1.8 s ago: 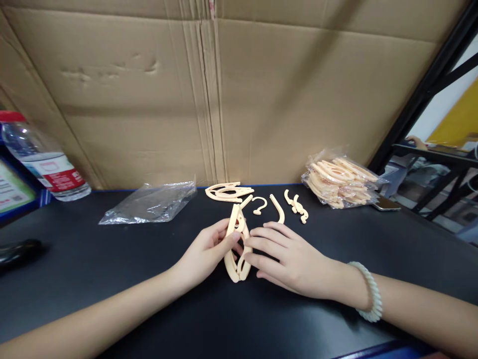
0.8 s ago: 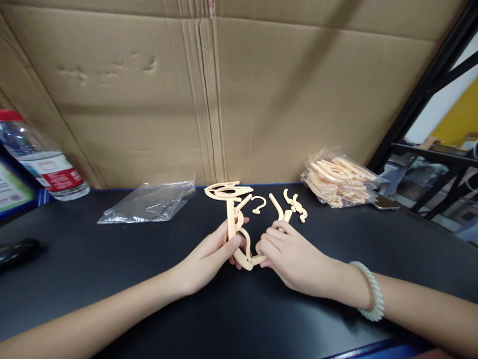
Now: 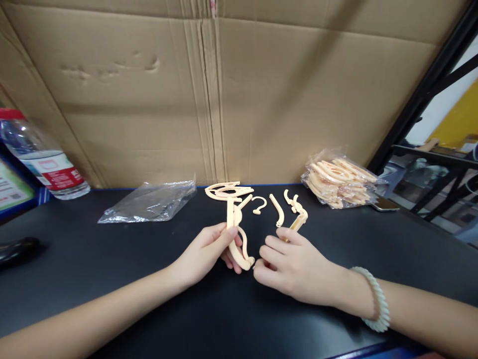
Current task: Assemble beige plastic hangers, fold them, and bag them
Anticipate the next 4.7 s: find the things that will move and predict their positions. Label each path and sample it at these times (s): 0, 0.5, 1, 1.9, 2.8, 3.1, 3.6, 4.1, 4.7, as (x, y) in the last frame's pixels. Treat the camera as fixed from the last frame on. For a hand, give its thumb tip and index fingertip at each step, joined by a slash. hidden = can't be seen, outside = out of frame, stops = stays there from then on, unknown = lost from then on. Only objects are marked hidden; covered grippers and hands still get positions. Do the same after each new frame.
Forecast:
beige folding hanger body: (234, 244) (234, 241) (231, 239) (237, 244) (232, 247) (230, 237) (242, 251) (249, 254) (248, 255)
curved beige hanger arm: (285, 238) (278, 230) (275, 206) stops
beige hanger end extension: (238, 215) (237, 214) (233, 212) (242, 218) (251, 232) (276, 236) (292, 268) (281, 256) (269, 255)
beige hanger hook: (244, 238) (245, 236) (243, 235) (246, 236) (256, 269) (250, 264) hidden hidden hidden
left hand: (244, 225)/(241, 245) (243, 226)/(244, 242) (241, 224)/(242, 241) (247, 232)/(247, 235) (243, 234)/(246, 244) (238, 230)/(242, 233) (245, 254)/(246, 250) (237, 256)/(237, 260) (234, 255)/(237, 264)
right hand: (263, 259)/(266, 270) (265, 252)/(255, 258) (278, 216)/(271, 220) (266, 261)/(242, 258) (266, 239)/(251, 229) (271, 220)/(267, 215) (262, 252)/(263, 264) (263, 253)/(275, 270) (267, 257)/(273, 270)

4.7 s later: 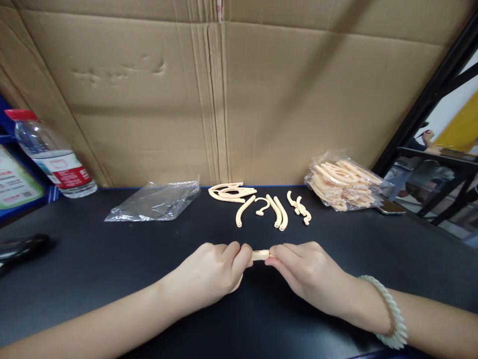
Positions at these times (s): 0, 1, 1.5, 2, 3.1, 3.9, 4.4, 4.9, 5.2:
beige folding hanger body: (252, 256) (228, 250) (218, 250) (232, 247) (230, 246) (231, 248) (235, 244) (228, 242) (228, 221)
beige hanger end extension: (273, 256) (296, 215) (292, 220) (313, 211) stops
beige hanger hook: hidden (233, 268) (237, 265) (253, 239) (276, 240) (279, 245) (278, 263) (282, 251) (282, 251)
left hand: (239, 256)/(241, 265) (243, 232)/(239, 247) (240, 225)/(235, 235) (240, 224)/(233, 225) (251, 264)/(263, 254) (255, 265)/(251, 269) (254, 265)/(251, 275) (253, 263)/(255, 267) (235, 243)/(246, 243)
right hand: (272, 258)/(277, 271) (313, 212)/(292, 210) (294, 220)/(293, 224) (272, 249)/(255, 241) (271, 253)/(269, 261) (266, 269)/(266, 268) (256, 285)/(266, 274) (261, 257)/(268, 259) (261, 256)/(270, 259)

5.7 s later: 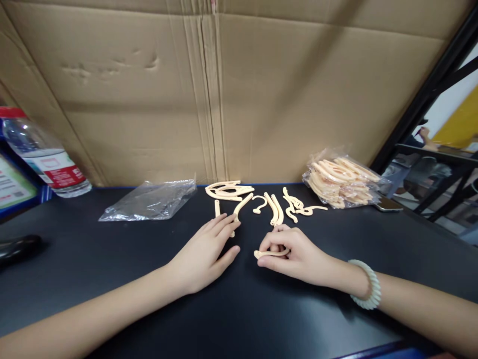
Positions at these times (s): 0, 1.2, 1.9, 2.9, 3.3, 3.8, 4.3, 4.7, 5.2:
beige folding hanger body: (220, 218) (233, 214) stops
beige hanger hook: (279, 252) (252, 203) (254, 212) stops
left hand: (237, 248)/(242, 228) (242, 239)/(249, 236) (241, 241)/(247, 240) (237, 244)/(247, 228) (235, 244)/(245, 224) (234, 244)/(245, 231) (234, 244)/(245, 231) (233, 221)/(239, 211) (240, 191)/(238, 184)
right hand: (257, 260)/(265, 261) (260, 223)/(250, 215) (262, 227)/(255, 229) (279, 229)/(271, 230) (273, 234)/(266, 234) (268, 249)/(261, 249) stops

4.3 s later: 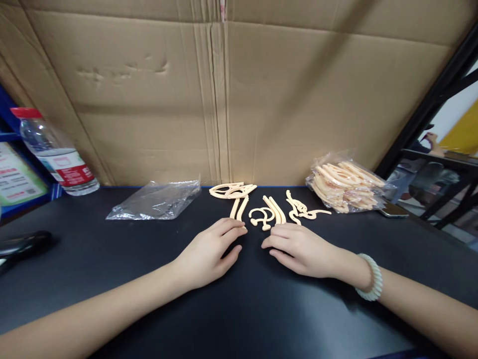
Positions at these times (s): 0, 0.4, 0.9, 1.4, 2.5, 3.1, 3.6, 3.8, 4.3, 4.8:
beige folding hanger body: (233, 192) (233, 192) (240, 190) (251, 194) (241, 229) (253, 256) (248, 274) (248, 277) (244, 287) (243, 291)
beige hanger end extension: hidden hidden hidden hidden (272, 199) (309, 239) (298, 299) (290, 309) (291, 330) (295, 332)
left hand: (239, 246)/(249, 233) (237, 223)/(244, 213) (244, 193)/(242, 186) (245, 207)/(245, 200) (226, 220)/(226, 226) (255, 280)/(260, 257) (255, 255)/(252, 263) (254, 257)/(252, 266) (253, 262)/(240, 279) (255, 268)/(245, 286)
right hand: (272, 251)/(264, 252) (273, 251)/(265, 253) (276, 252)/(268, 253) (277, 236)/(270, 230) (286, 214)/(288, 220) (277, 234)/(276, 232) (279, 249)/(271, 258) (278, 261)/(278, 270) (283, 292)/(288, 294) (283, 298)/(295, 301)

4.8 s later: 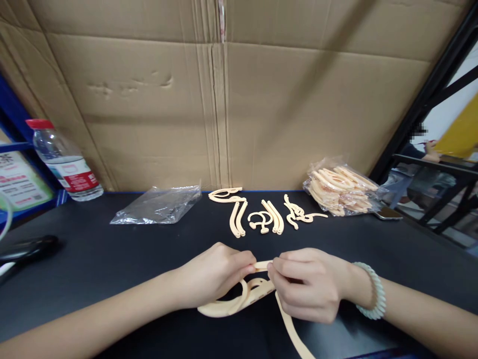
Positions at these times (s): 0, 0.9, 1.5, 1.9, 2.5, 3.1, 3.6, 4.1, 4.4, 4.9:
beige folding hanger body: (241, 286) (236, 291) (225, 275) (220, 261) (234, 259) (241, 253) (231, 240) (233, 245) stops
beige hanger end extension: (288, 324) (281, 303) (333, 233) (298, 211) (310, 216) (310, 216) (310, 216) hidden hidden hidden
curved beige hanger arm: hidden hidden hidden hidden (250, 254) (278, 249) (283, 236) (283, 210) (280, 204) (279, 214)
left hand: (253, 268)/(244, 284) (252, 263)/(245, 276) (251, 245)/(245, 267) (244, 232)/(248, 237) (235, 216)/(248, 224) (249, 234)/(252, 241) (239, 220)/(243, 233) (242, 224)/(244, 236) stops
right hand: (279, 295)/(290, 298) (274, 266)/(266, 280) (302, 222)/(292, 227) (307, 215)/(297, 210) (254, 283)/(252, 284) (265, 258)/(267, 267) (271, 246)/(272, 257) (290, 215)/(280, 220) (288, 213)/(283, 213) (285, 226)/(280, 226)

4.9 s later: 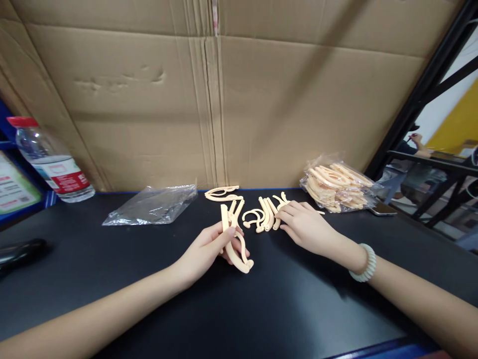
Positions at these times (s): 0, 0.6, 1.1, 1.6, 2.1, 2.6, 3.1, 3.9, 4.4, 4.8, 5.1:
beige folding hanger body: (230, 246) (231, 247) (231, 247) (236, 253) (231, 257) (228, 254) (228, 242) (244, 260) (228, 263) (213, 259) (210, 262)
beige hanger end extension: hidden hidden hidden (243, 225) (246, 229) (246, 239) (278, 252) (284, 279) (279, 251) (288, 207) (276, 200)
left hand: (241, 225)/(242, 235) (243, 226)/(244, 236) (242, 227)/(243, 237) (249, 236)/(247, 244) (246, 236)/(249, 242) (243, 235)/(245, 240) (239, 235)/(239, 230) (244, 258)/(245, 261) (243, 247)/(235, 261) (234, 226)/(233, 242) (231, 225)/(231, 238)
right hand: (282, 224)/(277, 224) (275, 234)/(261, 230) (278, 230)/(271, 230) (261, 268)/(246, 268) (265, 254)/(250, 247) (264, 248)/(250, 235) (266, 231)/(259, 227) (257, 259)/(263, 281) (273, 251)/(275, 267) (302, 205)/(288, 213) (298, 210)/(286, 213)

